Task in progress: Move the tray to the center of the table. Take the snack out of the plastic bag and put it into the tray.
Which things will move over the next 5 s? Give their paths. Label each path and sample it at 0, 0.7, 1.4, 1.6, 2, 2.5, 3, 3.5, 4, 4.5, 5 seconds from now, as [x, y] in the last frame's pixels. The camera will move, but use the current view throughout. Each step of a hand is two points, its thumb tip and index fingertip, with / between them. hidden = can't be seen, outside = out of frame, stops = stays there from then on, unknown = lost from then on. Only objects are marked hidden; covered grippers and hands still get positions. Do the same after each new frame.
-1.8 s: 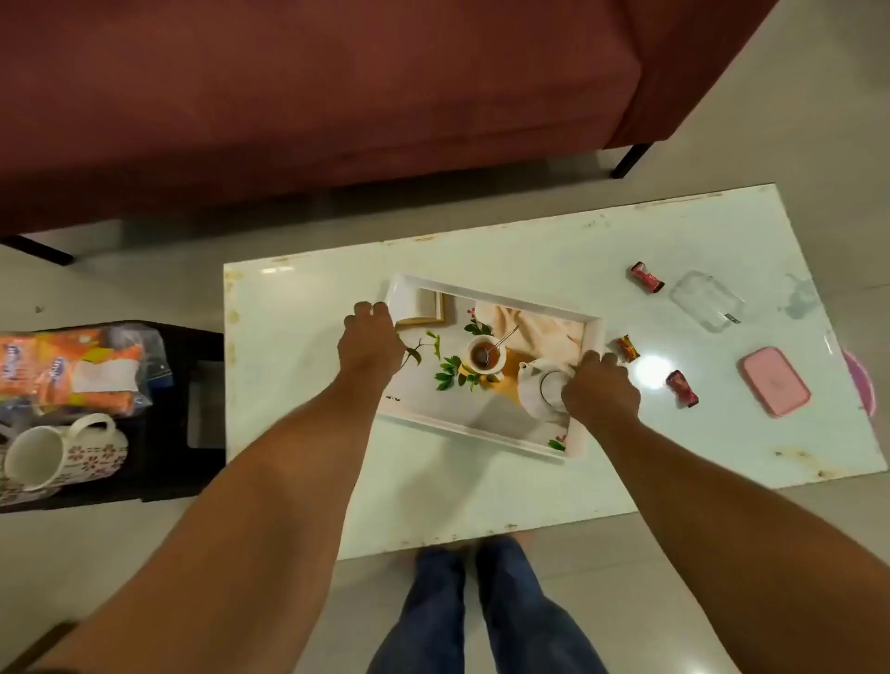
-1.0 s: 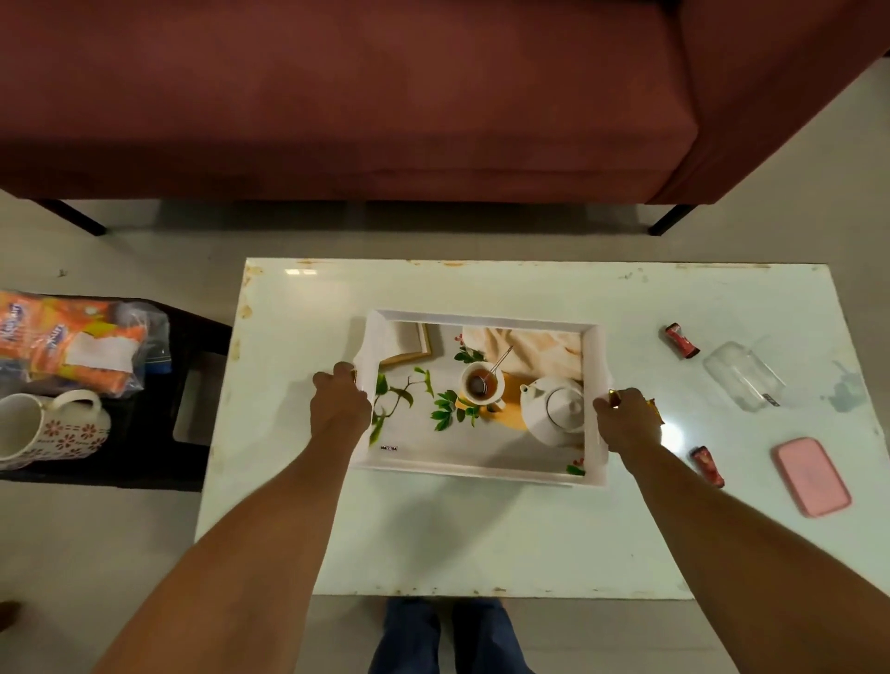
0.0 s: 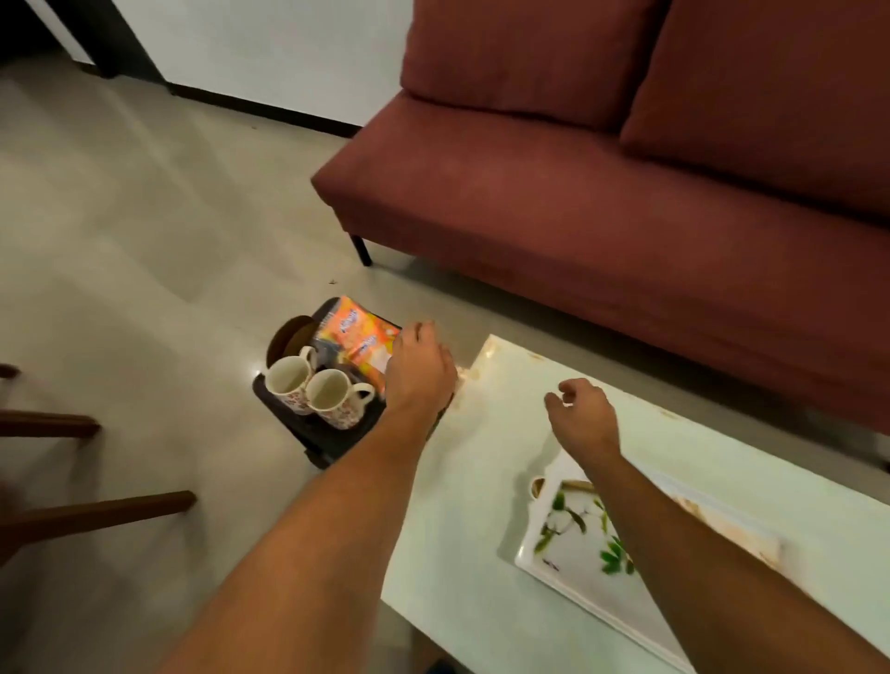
clear zip bag with blue seal: [364, 343] [375, 346] [425, 314] [478, 256] [857, 144] outside outside outside outside outside [759, 401]
left hand: [440, 343]/[429, 325] [362, 358]/[359, 337] [399, 283]/[374, 307] [462, 192]/[490, 248] outside outside unknown
right hand: [549, 396]/[560, 389] [374, 363]/[419, 366] [412, 336]/[435, 321] [452, 306]/[483, 268] outside unknown

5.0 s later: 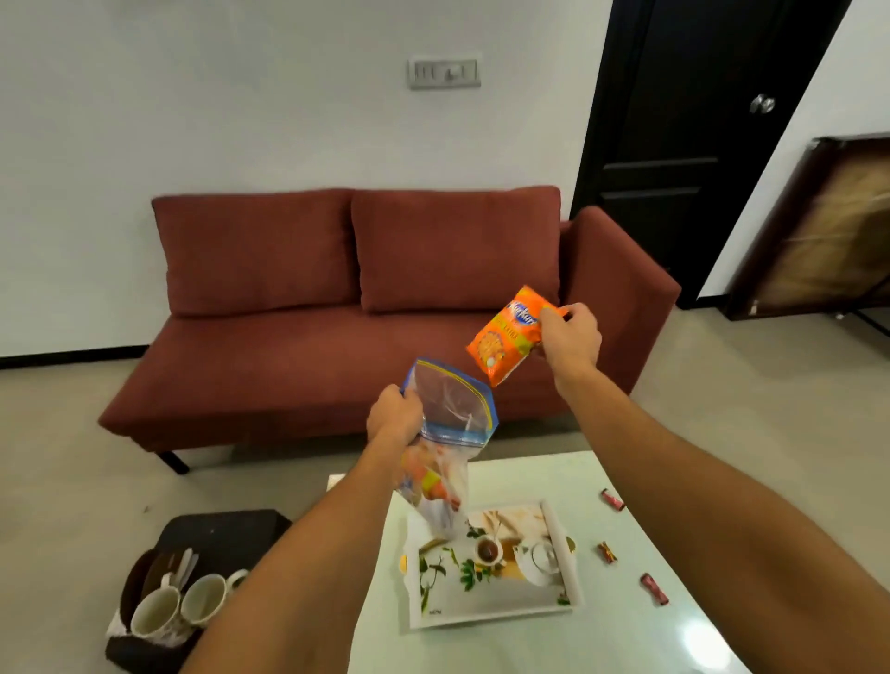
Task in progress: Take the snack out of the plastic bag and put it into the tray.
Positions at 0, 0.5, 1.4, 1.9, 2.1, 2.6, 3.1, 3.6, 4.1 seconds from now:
clear zip bag with blue seal: [445, 447] [412, 450] [451, 469] [434, 479] [434, 480] [428, 497] [440, 508] [464, 501] [433, 499]
orange Kurkure snack packet: [512, 335] [507, 494] [493, 564] stops
orange Kurkure snack packet: hidden hidden [436, 476] [436, 467] [468, 437] [474, 539] [482, 534] stops
orange Kurkure snack packet: hidden hidden hidden hidden hidden [422, 509] [434, 515] [439, 484] [444, 452]
left hand: [410, 388]/[409, 405] [371, 423]/[371, 434] [410, 434]/[415, 451] [407, 447]/[409, 461] [394, 454]/[396, 469] [389, 475]/[390, 488] [403, 488]/[407, 502] [422, 479]/[428, 487] [387, 482]/[393, 494]
right hand: [546, 313]/[549, 316] [526, 488]/[533, 488] [433, 479]/[443, 484] [437, 455]/[445, 463] [486, 421]/[495, 437] [489, 536]/[491, 540] [449, 470]/[438, 474] [429, 508]/[437, 501] [460, 438]/[465, 443]

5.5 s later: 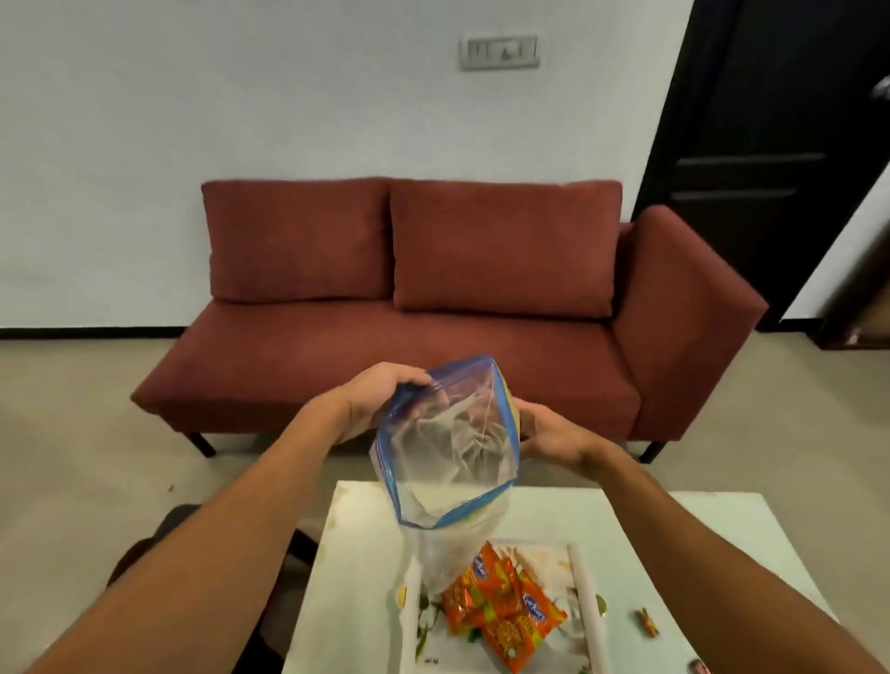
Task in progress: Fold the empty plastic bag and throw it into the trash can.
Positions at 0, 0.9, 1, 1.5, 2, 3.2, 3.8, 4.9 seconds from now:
clear zip bag with blue seal: [448, 466] [470, 215] [477, 221] [508, 199] [503, 184] [514, 248] [507, 253] [502, 199]
left hand: [427, 382]/[438, 399] [315, 95]/[416, 131] [346, 114]/[425, 141] [440, 150]/[430, 122] [443, 197]/[442, 189] [371, 219]/[412, 205] [471, 223]/[441, 146] [463, 197]/[467, 180]
right hand: [498, 462]/[471, 410] [537, 169]/[572, 185] [549, 155]/[574, 193] [589, 165]/[584, 166] [588, 172]/[581, 158] [649, 206]/[613, 193] [578, 155]/[551, 145] [544, 199]/[530, 180]

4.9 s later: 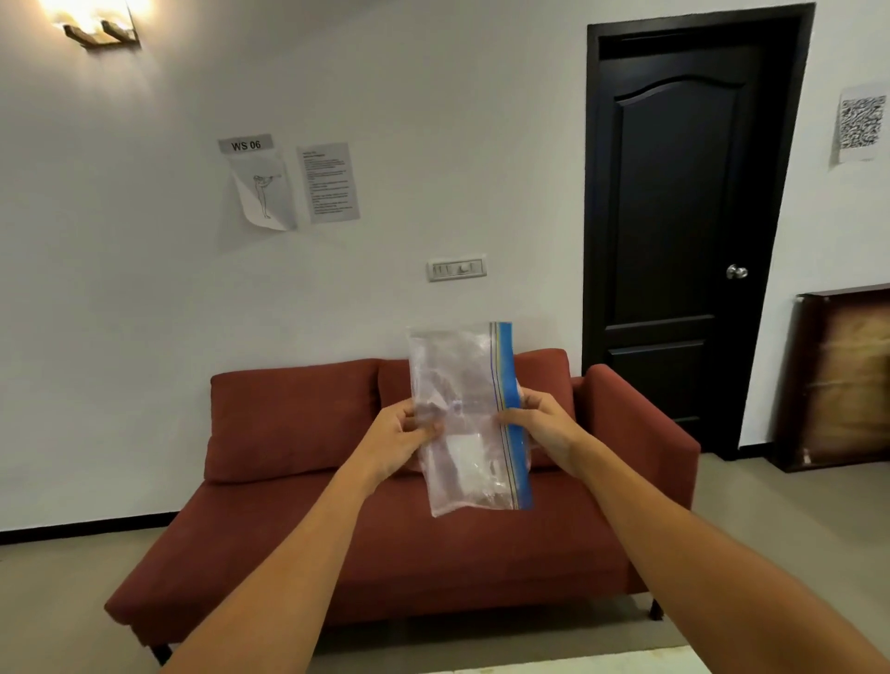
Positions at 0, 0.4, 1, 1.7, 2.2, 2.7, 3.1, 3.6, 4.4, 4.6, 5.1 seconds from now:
clear zip bag with blue seal: [469, 420] [482, 449] [448, 452] [459, 417] [470, 422] [474, 437] [489, 459] [671, 487] outside outside outside
left hand: [445, 423]/[446, 410] [417, 445]/[439, 442] [437, 435]/[433, 416] [459, 415]/[464, 418] [455, 441]/[463, 425] [445, 436]/[462, 420] [472, 421]/[486, 453] [651, 486]/[646, 465] outside outside outside
right hand: [494, 417]/[484, 405] [503, 429]/[491, 420] [523, 417]/[497, 396] [468, 422]/[469, 407] [478, 425]/[476, 410] [506, 428]/[491, 432] [526, 443]/[516, 437] [675, 479]/[681, 477] outside outside outside

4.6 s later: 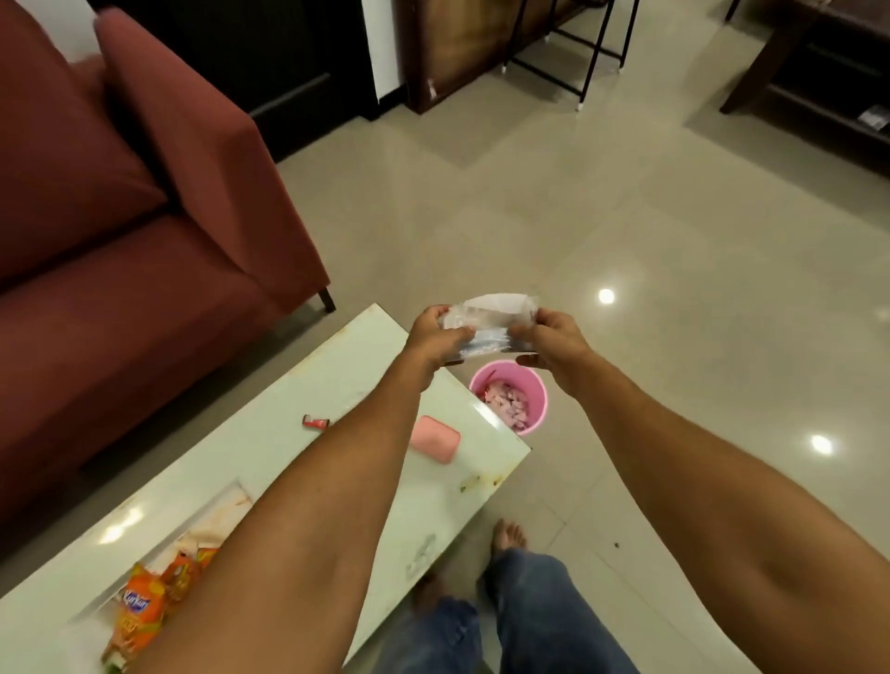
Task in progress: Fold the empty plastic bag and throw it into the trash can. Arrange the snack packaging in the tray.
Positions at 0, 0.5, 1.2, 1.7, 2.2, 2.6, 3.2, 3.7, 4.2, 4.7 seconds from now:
clear zip bag with blue seal: [489, 324] [538, 383] [508, 396] [515, 411] [515, 411] hidden hidden hidden hidden hidden
orange Kurkure snack packet: [197, 567] [197, 567] [197, 567] [197, 567] [197, 567] [197, 567] [197, 567] [197, 567] [221, 583] [235, 516]
orange Kurkure snack packet: [136, 614] [136, 614] [136, 614] [136, 614] [136, 614] [136, 614] [136, 614] [119, 633] [83, 649] [83, 649]
left hand: [471, 331]/[452, 312] [515, 368]/[507, 361] [496, 361]/[487, 350] [408, 300]/[400, 289] outside outside outside [166, 614]/[156, 576] [187, 590]/[178, 576] [191, 595]/[170, 571]
right hand: [510, 334]/[509, 325] [554, 383]/[554, 381] [527, 384]/[534, 383] [424, 306]/[415, 307] [8, 409]/[18, 411] outside [49, 609]/[65, 599] [207, 570]/[219, 547] [209, 569]/[226, 559] [228, 503]/[255, 491]

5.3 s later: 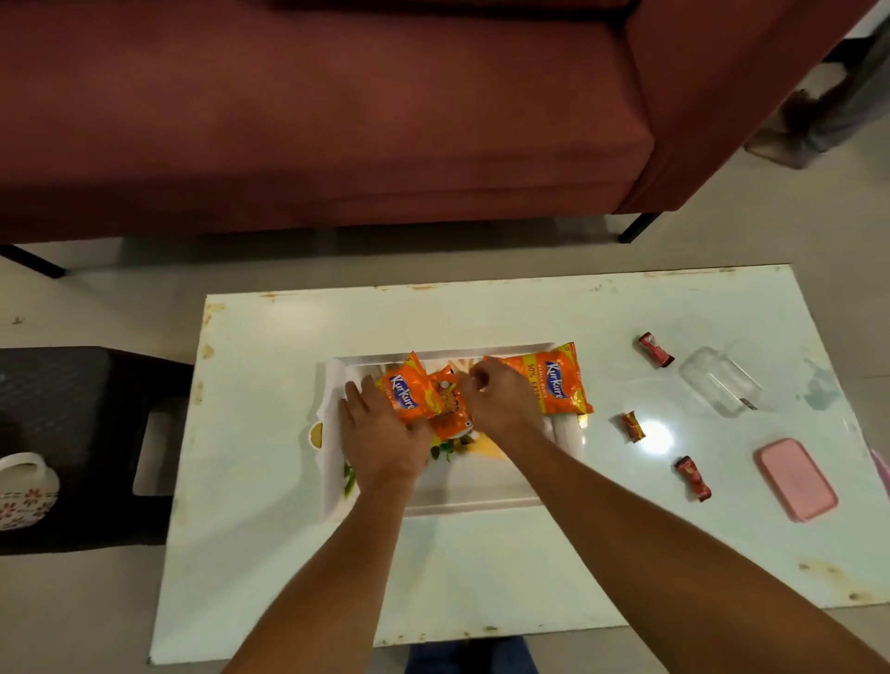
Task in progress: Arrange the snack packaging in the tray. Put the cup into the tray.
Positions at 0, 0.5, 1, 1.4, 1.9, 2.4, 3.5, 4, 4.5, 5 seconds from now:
orange Kurkure snack packet: [448, 406] [448, 406] [448, 406] [448, 406] [428, 407] [428, 417] [516, 432] hidden hidden hidden
orange Kurkure snack packet: [403, 393] [404, 393] [552, 451] [561, 457] [552, 473] [552, 473] [552, 473] hidden hidden hidden
left hand: [417, 420]/[367, 385] [382, 400]/[370, 377] [523, 443]/[518, 408] [532, 482]/[523, 439] [435, 440]/[427, 409] [388, 432]/[388, 413] [471, 417]/[457, 374] outside outside outside
right hand: [458, 372]/[469, 380] [417, 393]/[426, 388] [563, 451]/[569, 446] [577, 451]/[585, 454] [532, 411]/[530, 407] [454, 415]/[463, 416] [546, 377]/[564, 374] outside outside outside

